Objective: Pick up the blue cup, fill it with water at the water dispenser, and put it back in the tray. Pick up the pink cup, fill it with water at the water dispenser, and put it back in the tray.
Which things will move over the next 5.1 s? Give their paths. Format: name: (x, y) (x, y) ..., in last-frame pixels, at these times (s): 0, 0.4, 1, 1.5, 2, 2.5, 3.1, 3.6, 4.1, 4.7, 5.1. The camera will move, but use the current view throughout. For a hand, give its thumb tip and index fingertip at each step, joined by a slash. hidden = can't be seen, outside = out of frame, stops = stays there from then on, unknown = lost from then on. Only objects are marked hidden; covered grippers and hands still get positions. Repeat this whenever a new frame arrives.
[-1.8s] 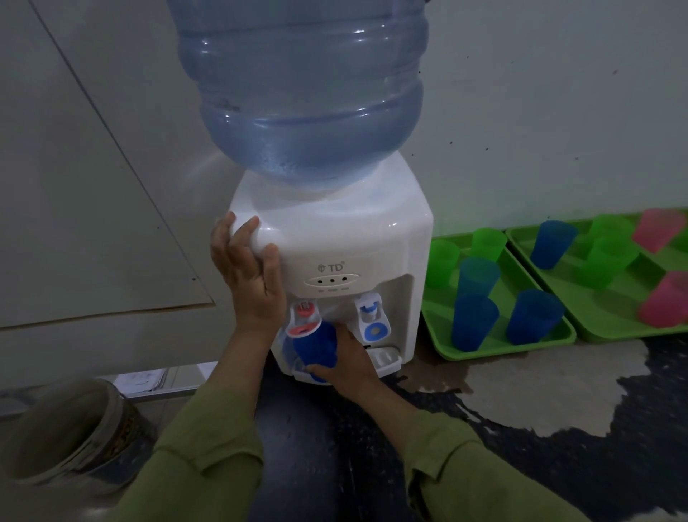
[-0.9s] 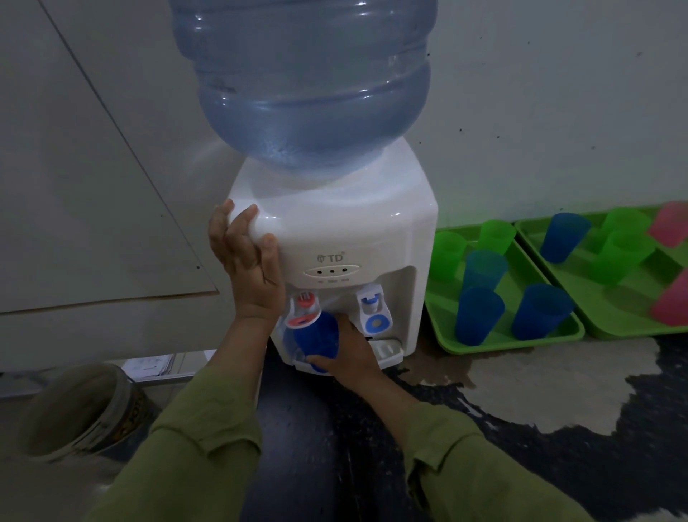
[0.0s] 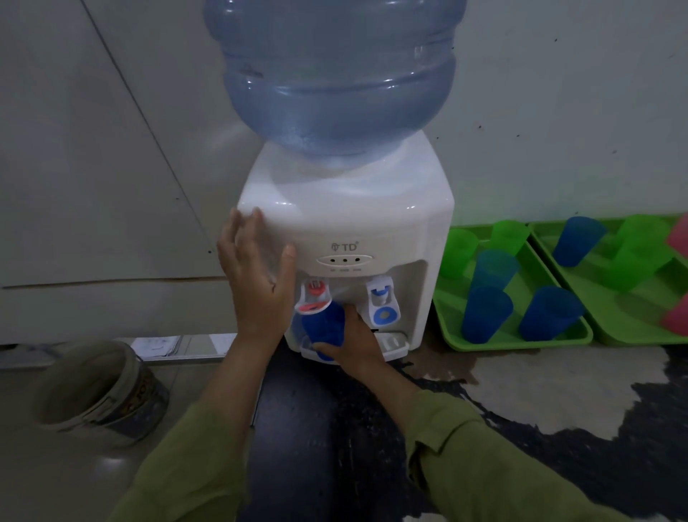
blue plastic cup: (325, 328) (323, 329) (326, 333) (327, 332) (336, 340) (372, 370) (523, 379) (658, 328) (636, 288) (625, 294) (627, 298)
red dispenser tap lever: (313, 305) (313, 304) (318, 318) stops
left hand: (288, 246)/(258, 213) (289, 292)/(296, 318) (303, 306)/(305, 327) (305, 305)/(304, 327) (327, 387)/(312, 343) (388, 397)/(366, 354) (545, 411)/(515, 357) outside/(641, 316) (657, 310)/(620, 280) (648, 312)/(607, 288) outside/(661, 314)
right hand: (310, 344)/(334, 308) (309, 346)/(333, 308) (309, 347)/(329, 307) (312, 343)/(336, 311) (321, 362)/(344, 332) (363, 392)/(380, 346) (605, 390)/(607, 365) (670, 383)/(678, 357) (680, 380)/(676, 366) (676, 385)/(676, 364) outside

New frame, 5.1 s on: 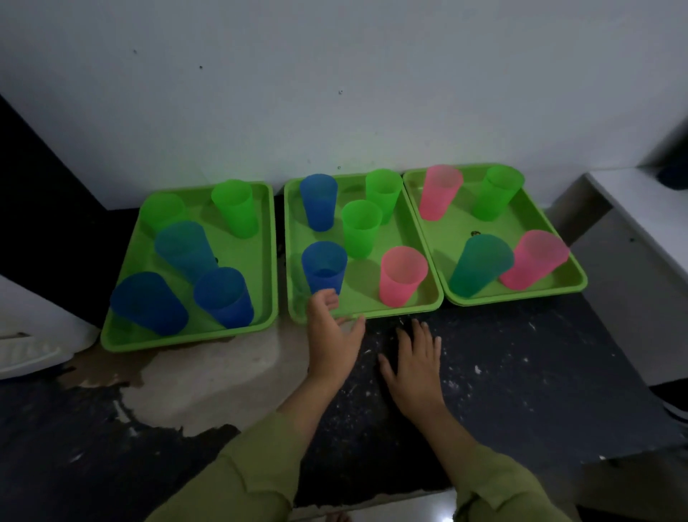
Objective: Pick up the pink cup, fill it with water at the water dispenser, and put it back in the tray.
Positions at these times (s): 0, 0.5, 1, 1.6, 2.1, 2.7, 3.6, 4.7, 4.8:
pink plastic cup: (401, 276) (401, 271) (387, 276) (187, 368) outside outside outside outside outside
left hand: (362, 317)/(335, 292) (420, 294)/(385, 249) (410, 296)/(368, 255) (178, 412)/(154, 352) outside outside outside outside outside
right hand: (383, 353)/(400, 330) (393, 351)/(410, 330) (394, 352)/(411, 328) (282, 388)/(291, 368) (113, 396)/(131, 393) (13, 343)/(29, 334) outside outside outside

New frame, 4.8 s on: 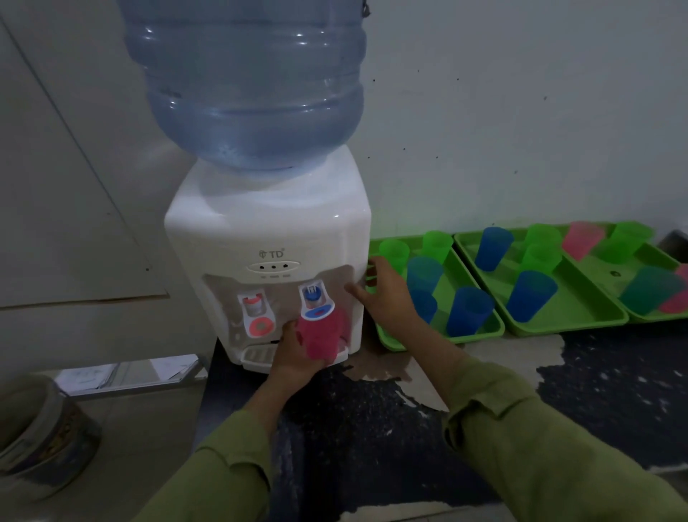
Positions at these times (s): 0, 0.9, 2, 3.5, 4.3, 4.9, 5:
pink plastic cup: (321, 334) (321, 338) (321, 338) (327, 340) (326, 340) (347, 353) (362, 357)
blue dispenser tap lever: (317, 311) (317, 311) (317, 311) (318, 327) (321, 319) stops
left hand: (337, 357)/(308, 322) (314, 391)/(297, 350) (315, 390)/(299, 351) (310, 321)/(307, 316) (303, 319)/(299, 315) (318, 368)/(317, 370) (328, 373)/(328, 372)
right hand: (346, 282)/(363, 266) (347, 282)/(363, 270) (347, 282)/(362, 270) (302, 349)/(324, 317) (308, 353)/(329, 321) (332, 377)/(351, 338) (350, 381)/(366, 342)

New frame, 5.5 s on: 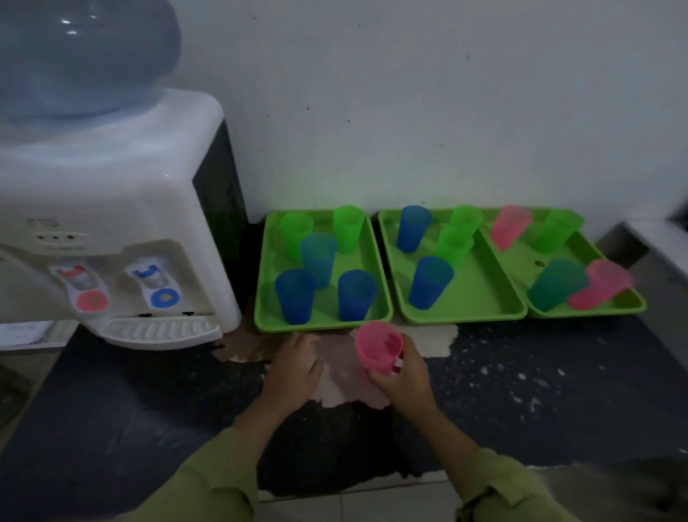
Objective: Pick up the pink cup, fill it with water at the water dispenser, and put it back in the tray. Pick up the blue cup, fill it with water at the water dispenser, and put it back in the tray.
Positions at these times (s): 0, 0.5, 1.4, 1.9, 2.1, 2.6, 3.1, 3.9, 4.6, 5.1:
pink plastic cup: (380, 349) (488, 296) (477, 288) stops
blue plastic cup: (356, 295) (356, 295) (356, 295) (356, 295) (356, 293) (341, 283) (212, 330) (101, 331) (109, 316) (112, 312)
red dispenser tap lever: (91, 300) (91, 300) (91, 300) (91, 300) (91, 300) (91, 300) (91, 300) (91, 300) (84, 304) (42, 287)
left hand: (319, 359)/(320, 339) (342, 350)/(331, 313) (347, 349)/(330, 311) (345, 358)/(331, 315) (335, 362)/(326, 320) (303, 344)/(293, 310) (212, 364)/(200, 321) (104, 351)/(90, 323) (115, 339)/(103, 303) (116, 338)/(98, 298)
right hand: (365, 371)/(382, 335) (468, 304)/(499, 289) (458, 294)/(491, 288) (364, 327)/(388, 299) (343, 306)/(375, 272) (320, 289)/(356, 258) (176, 341)/(225, 295) (105, 301)/(118, 287) (101, 303)/(112, 316) (62, 280)/(61, 295)

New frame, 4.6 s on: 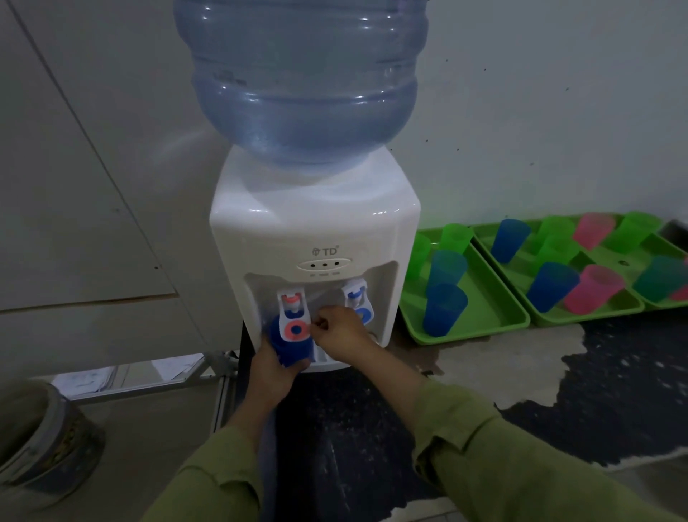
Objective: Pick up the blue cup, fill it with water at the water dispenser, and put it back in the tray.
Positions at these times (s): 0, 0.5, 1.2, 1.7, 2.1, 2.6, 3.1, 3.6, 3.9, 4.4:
red dispenser tap lever: (296, 328) (293, 313) (311, 308) (311, 307) (311, 308) (312, 308) (312, 307) (311, 308) (305, 322) (299, 325)
right hand: (313, 326)/(323, 338) (310, 305)/(316, 317) (325, 297)/(329, 309) (324, 297)/(328, 310) (323, 297)/(326, 309) (324, 297)/(326, 309) (323, 297)/(324, 308) (322, 297)/(324, 309) (317, 314)/(324, 324) (312, 317)/(316, 329)

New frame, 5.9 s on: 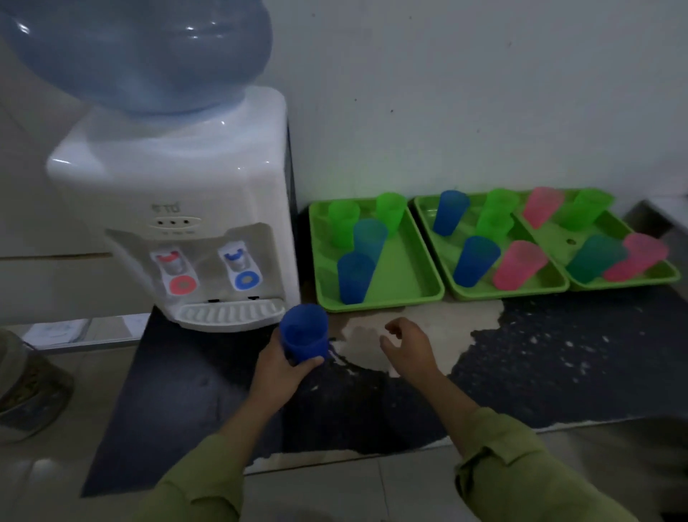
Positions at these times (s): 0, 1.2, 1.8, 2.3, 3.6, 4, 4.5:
blue plastic cup: (305, 333) (415, 268) stops
blue plastic cup: (355, 278) (355, 278) (355, 278) (355, 274) (252, 328) (249, 303) (258, 292)
left hand: (323, 360)/(298, 324) (428, 287)/(406, 268) (412, 294)/(394, 276) (371, 288)/(334, 273) (266, 330)/(238, 308) (260, 304)/(235, 280) (264, 308)/(245, 277)
right hand: (381, 340)/(388, 329) (445, 337)/(436, 301) (441, 329)/(436, 294) (427, 331)/(424, 296) (321, 353)/(324, 327) (294, 323)/(305, 298) (288, 306)/(300, 282)

